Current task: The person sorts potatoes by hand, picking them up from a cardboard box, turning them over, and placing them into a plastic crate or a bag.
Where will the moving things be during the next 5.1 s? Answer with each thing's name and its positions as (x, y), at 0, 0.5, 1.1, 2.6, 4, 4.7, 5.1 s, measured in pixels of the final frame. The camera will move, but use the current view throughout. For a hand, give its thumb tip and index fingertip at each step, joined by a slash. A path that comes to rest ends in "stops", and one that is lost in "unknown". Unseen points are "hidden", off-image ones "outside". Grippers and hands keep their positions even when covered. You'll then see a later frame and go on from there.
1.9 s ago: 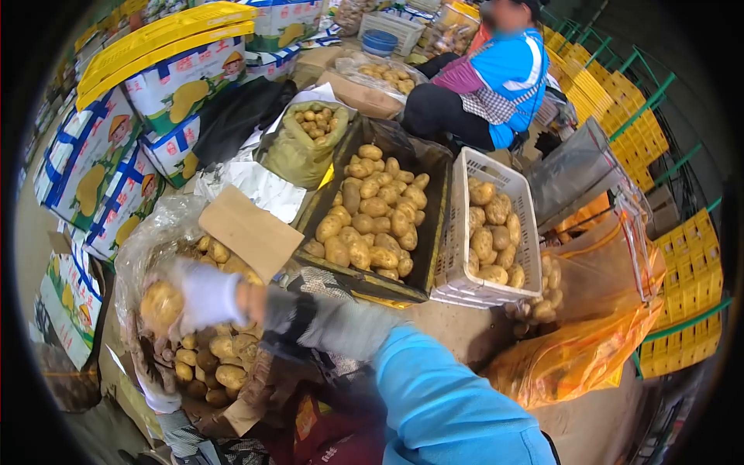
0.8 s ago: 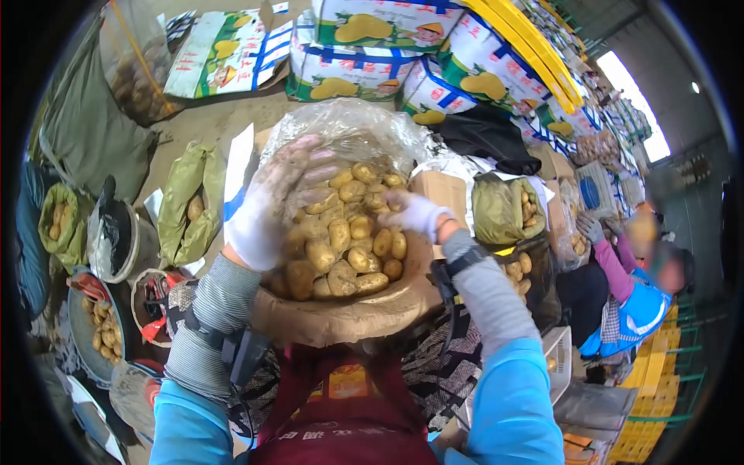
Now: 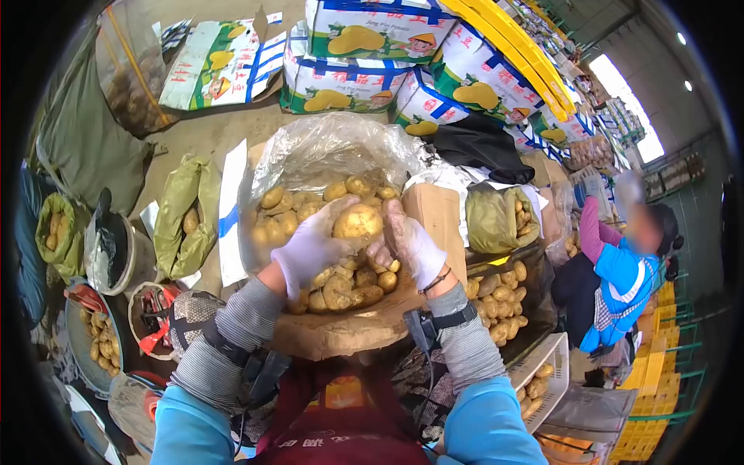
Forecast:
round golden potato: (358, 224) (357, 219) (346, 210) hidden hidden hidden hidden
oval yellow potato: hidden hidden hidden hidden (376, 231) (499, 291) hidden
left hand: (356, 246)/(354, 201) (355, 250)/(357, 196) (337, 230)/(348, 199) (313, 211)/(322, 197) (355, 229)/(356, 211) (321, 203)/(330, 205) (304, 180)/(316, 183)
right hand: (384, 207)/(368, 228) (397, 209)/(407, 201) (373, 230)/(373, 219) (539, 292)/(548, 270) (397, 209)/(363, 227) (496, 278)/(492, 270) (387, 268)/(382, 258)

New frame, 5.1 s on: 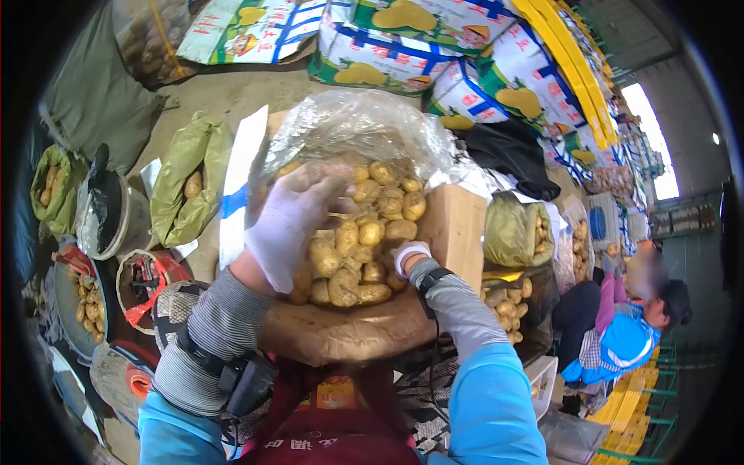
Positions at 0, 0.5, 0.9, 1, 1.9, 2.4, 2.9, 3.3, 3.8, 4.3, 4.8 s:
oblong golden potato: hidden (390, 254) (389, 251) (389, 237) (388, 232) (478, 270) hidden hidden hidden hidden hidden
left hand: (339, 172)/(351, 176) (338, 170)/(351, 169) (340, 176)/(353, 169) (348, 182)/(355, 173) (371, 242)/(389, 224) (389, 218)/(406, 236) (313, 212)/(322, 208) (322, 203)/(330, 209) (324, 195)/(350, 208) (309, 151)/(357, 167) (288, 150)/(338, 162)
right hand: (401, 268)/(397, 256) (400, 268)/(397, 242) (388, 253)/(389, 231) (393, 239)/(393, 215) (416, 235)/(421, 204) (458, 291)/(504, 237) unknown

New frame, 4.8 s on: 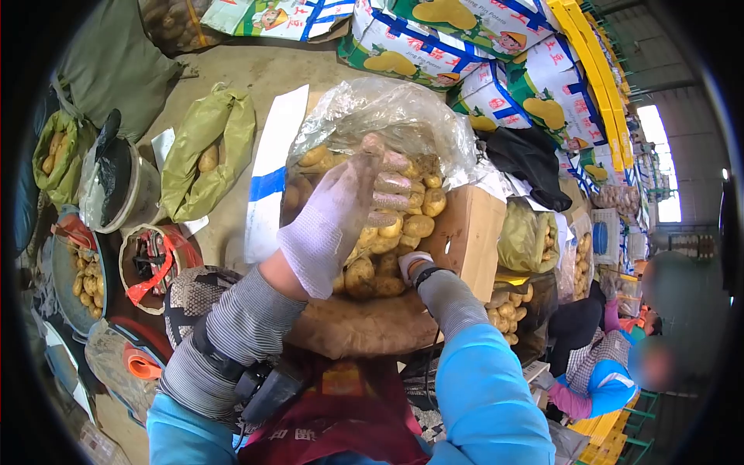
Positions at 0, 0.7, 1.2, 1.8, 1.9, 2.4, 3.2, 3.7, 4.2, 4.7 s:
smooth oval yellow potato: hidden (454, 263) (441, 256) (444, 255) (460, 259) outside hidden hidden hidden hidden
small golden potato: hidden hidden hidden hidden hidden hidden hidden hidden (447, 258) (440, 227)
left hand: (371, 140)/(407, 158) (446, 276)/(449, 231) (435, 269)/(446, 233) (439, 260)/(440, 235) (438, 254)/(442, 232) (379, 194)/(387, 191) (398, 212)/(403, 207) (391, 169)/(400, 162) (437, 276)/(442, 239) (418, 211)/(444, 233)
right hand: (411, 282)/(410, 271) (490, 259)/(449, 251) (459, 255)/(444, 235) (454, 255)/(434, 239) (478, 280)/(456, 245) outside/(600, 464) (477, 305)/(470, 280) (384, 235)/(388, 216) (420, 276)/(454, 236) (460, 243)/(467, 195)

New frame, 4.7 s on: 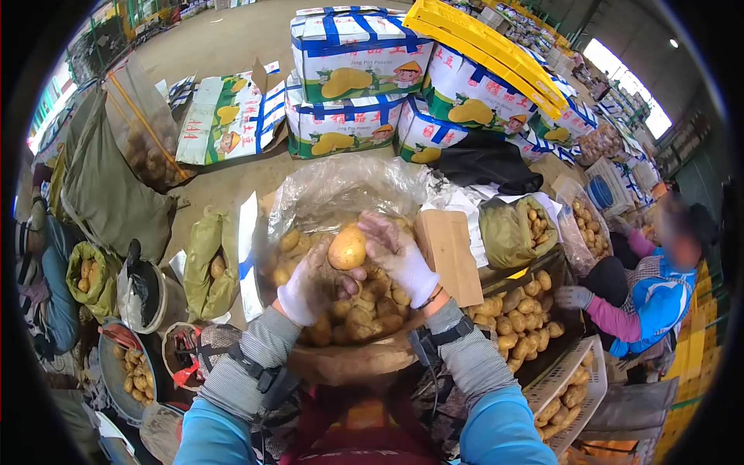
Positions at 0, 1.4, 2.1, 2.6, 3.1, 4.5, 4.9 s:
left hand: (325, 242)/(356, 250) (342, 278)/(352, 275) (338, 280)/(349, 279) (321, 281)/(332, 277) (323, 286)/(334, 281) (356, 291)/(363, 284) (346, 293)/(354, 285)

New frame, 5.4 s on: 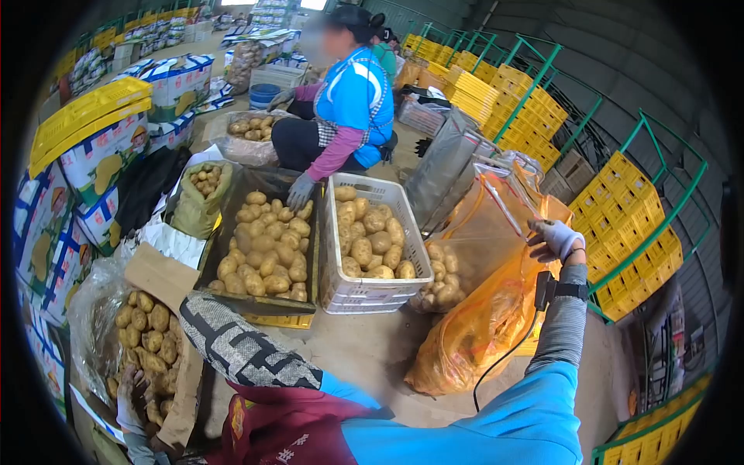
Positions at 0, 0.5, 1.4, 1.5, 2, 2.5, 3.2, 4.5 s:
orange plastic bag: (482, 314) (456, 330) hidden hidden hidden hidden hidden hidden
large yellow-brown potato: hidden hidden hidden (138, 347) (104, 355) (109, 346) (108, 358) (229, 242)
left hand: (126, 379)/(131, 367) (123, 376)/(128, 363) (79, 373)/(82, 367) (75, 374)/(79, 368) (90, 369)/(87, 363) (114, 354)/(94, 341) (99, 365)/(107, 358) (84, 368)/(92, 363)
right hand: (530, 223)/(530, 229) (456, 175)/(455, 170) (136, 343)/(137, 332) (141, 358)/(141, 345) (114, 356)/(100, 341) (103, 328)/(106, 321) (99, 372)/(92, 346) (216, 231)/(220, 224)

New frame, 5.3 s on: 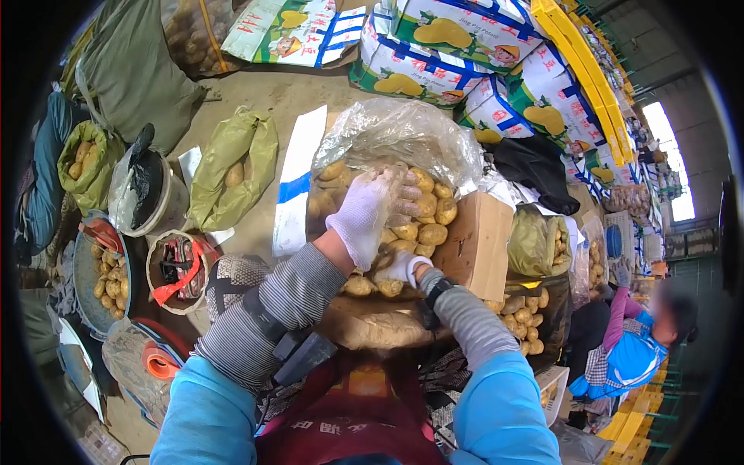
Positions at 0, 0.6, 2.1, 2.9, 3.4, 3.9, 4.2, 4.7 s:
large oblong brown potato: hidden (453, 237) (414, 206) (450, 242) (456, 221) (438, 233) (437, 231) (443, 233)
left hand: (393, 167)/(413, 176) (443, 259)/(455, 221) (408, 206)/(401, 179) (424, 262)/(437, 232) (456, 241)/(452, 196) (427, 200)/(441, 227) (440, 241)/(435, 218) (428, 257)/(441, 217)
right hand: (376, 274)/(383, 258) (478, 216)/(463, 210) (441, 219)/(437, 206) (449, 239)/(483, 202) (479, 228)/(477, 212) (461, 234)/(450, 208) (449, 232)/(446, 212) (445, 239)/(454, 213)

